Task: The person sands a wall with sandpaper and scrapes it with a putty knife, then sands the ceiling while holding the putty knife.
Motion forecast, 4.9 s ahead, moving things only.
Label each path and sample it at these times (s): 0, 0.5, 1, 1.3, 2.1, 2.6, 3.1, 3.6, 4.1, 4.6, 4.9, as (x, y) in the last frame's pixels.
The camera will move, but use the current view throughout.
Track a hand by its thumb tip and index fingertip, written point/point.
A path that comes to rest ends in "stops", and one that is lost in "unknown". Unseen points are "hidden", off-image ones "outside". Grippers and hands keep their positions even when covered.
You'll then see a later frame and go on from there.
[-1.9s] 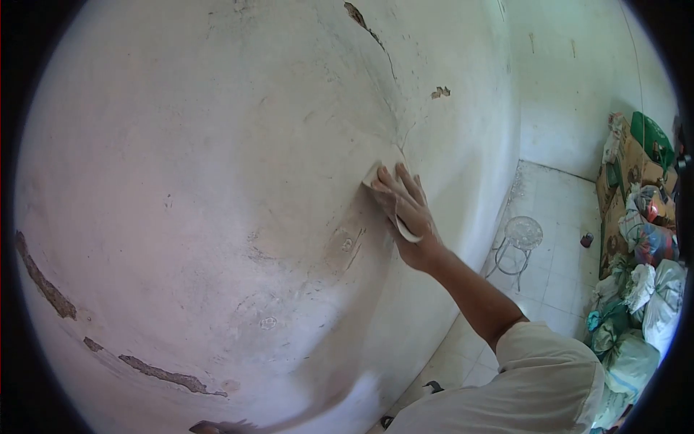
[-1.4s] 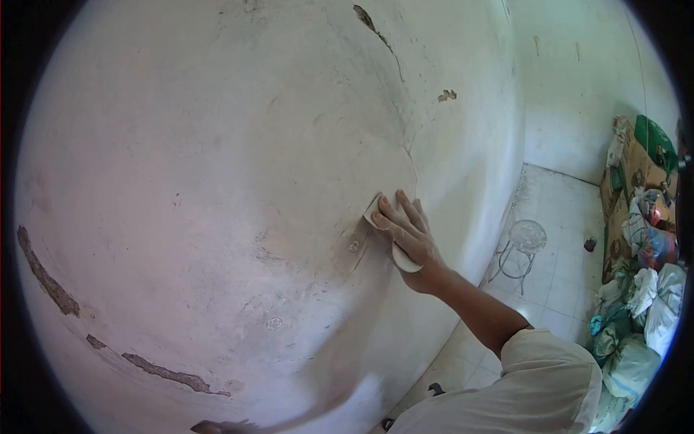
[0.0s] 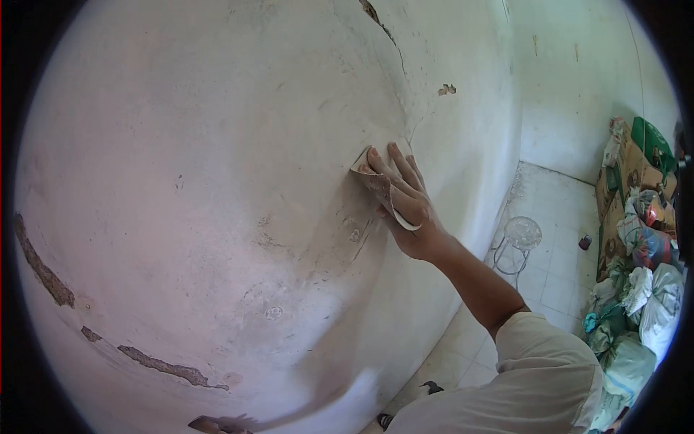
sandpaper sheet: (383, 187) (367, 219) (356, 194) (363, 214) (358, 218) (271, 120) (280, 211) (236, 165) (166, 207) (224, 304) (276, 327)
putty knife: (213, 426) (214, 428) (215, 429) (216, 429) (219, 431) (223, 432) outside outside stops
right hand: (379, 204)/(362, 168) (365, 245)/(343, 193) (357, 225)/(326, 171) (363, 240)/(335, 192) (351, 240)/(329, 190) (290, 157)/(240, 88) (297, 234)/(250, 182) (248, 200)/(194, 132) (205, 236)/(131, 179) (255, 300)/(192, 285) (290, 333)/(246, 314)

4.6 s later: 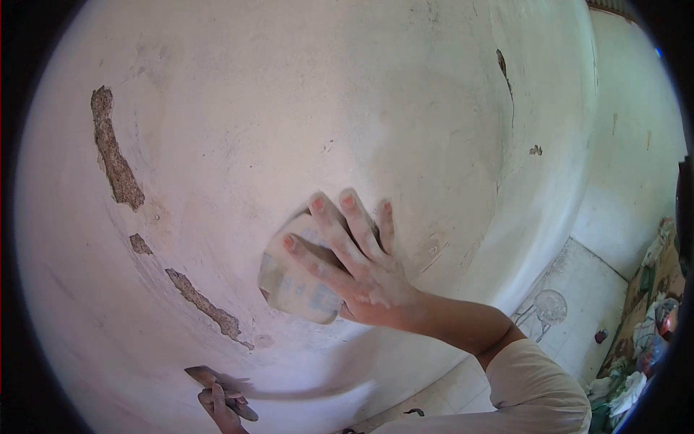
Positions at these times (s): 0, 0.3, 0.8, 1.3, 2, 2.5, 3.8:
sandpaper sheet: (307, 268) (335, 306) (379, 330) (432, 308) (451, 265) hidden (440, 276)
right hand: (333, 274)/(288, 239) (342, 316)/(317, 285) (377, 339)/(369, 317) (417, 321)/(423, 288) (431, 277)/(450, 237) unknown

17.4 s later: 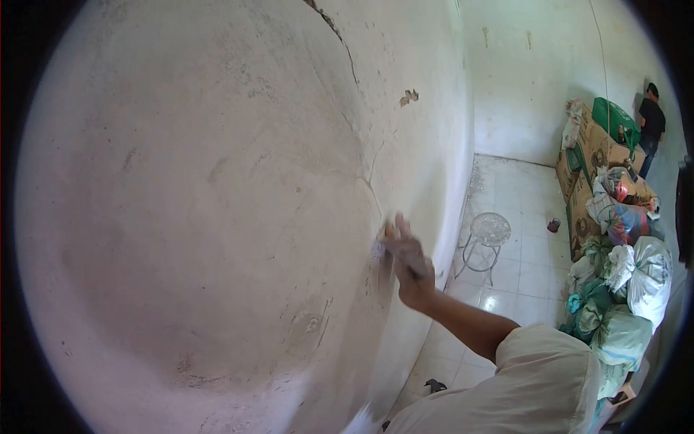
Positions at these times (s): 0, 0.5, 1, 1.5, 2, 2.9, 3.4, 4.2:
sandpaper sheet: hidden hidden (303, 384) outside outside outside hidden (298, 399)

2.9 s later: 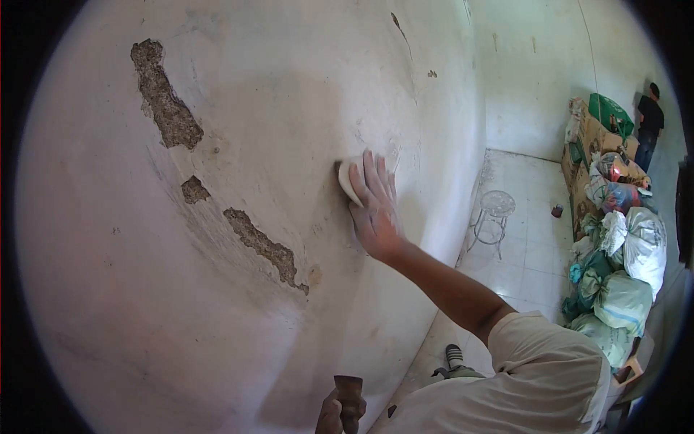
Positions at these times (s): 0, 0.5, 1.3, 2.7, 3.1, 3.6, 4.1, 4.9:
sandpaper sheet: (355, 182) (333, 102) (391, 180) (458, 222) (441, 194) (386, 117) (366, 52) (373, 144)
putty knife: (349, 401) (362, 401) (374, 398) (465, 247) (475, 236) (483, 212) (488, 201) (483, 195)
left hand: (327, 398)/(352, 397) (340, 393)/(366, 393) (346, 389)/(383, 389) (460, 236)/(453, 233) (450, 206)/(445, 205) (398, 139)/(399, 106) (376, 76)/(381, 41) (371, 153)/(372, 122)
right hand: (352, 217)/(354, 175) (332, 120)/(336, 77) (386, 201)/(392, 171) (487, 255)/(474, 248) (498, 248)/(487, 249) (501, 226)/(490, 227) (502, 219)/(497, 220) (489, 218)/(489, 214)

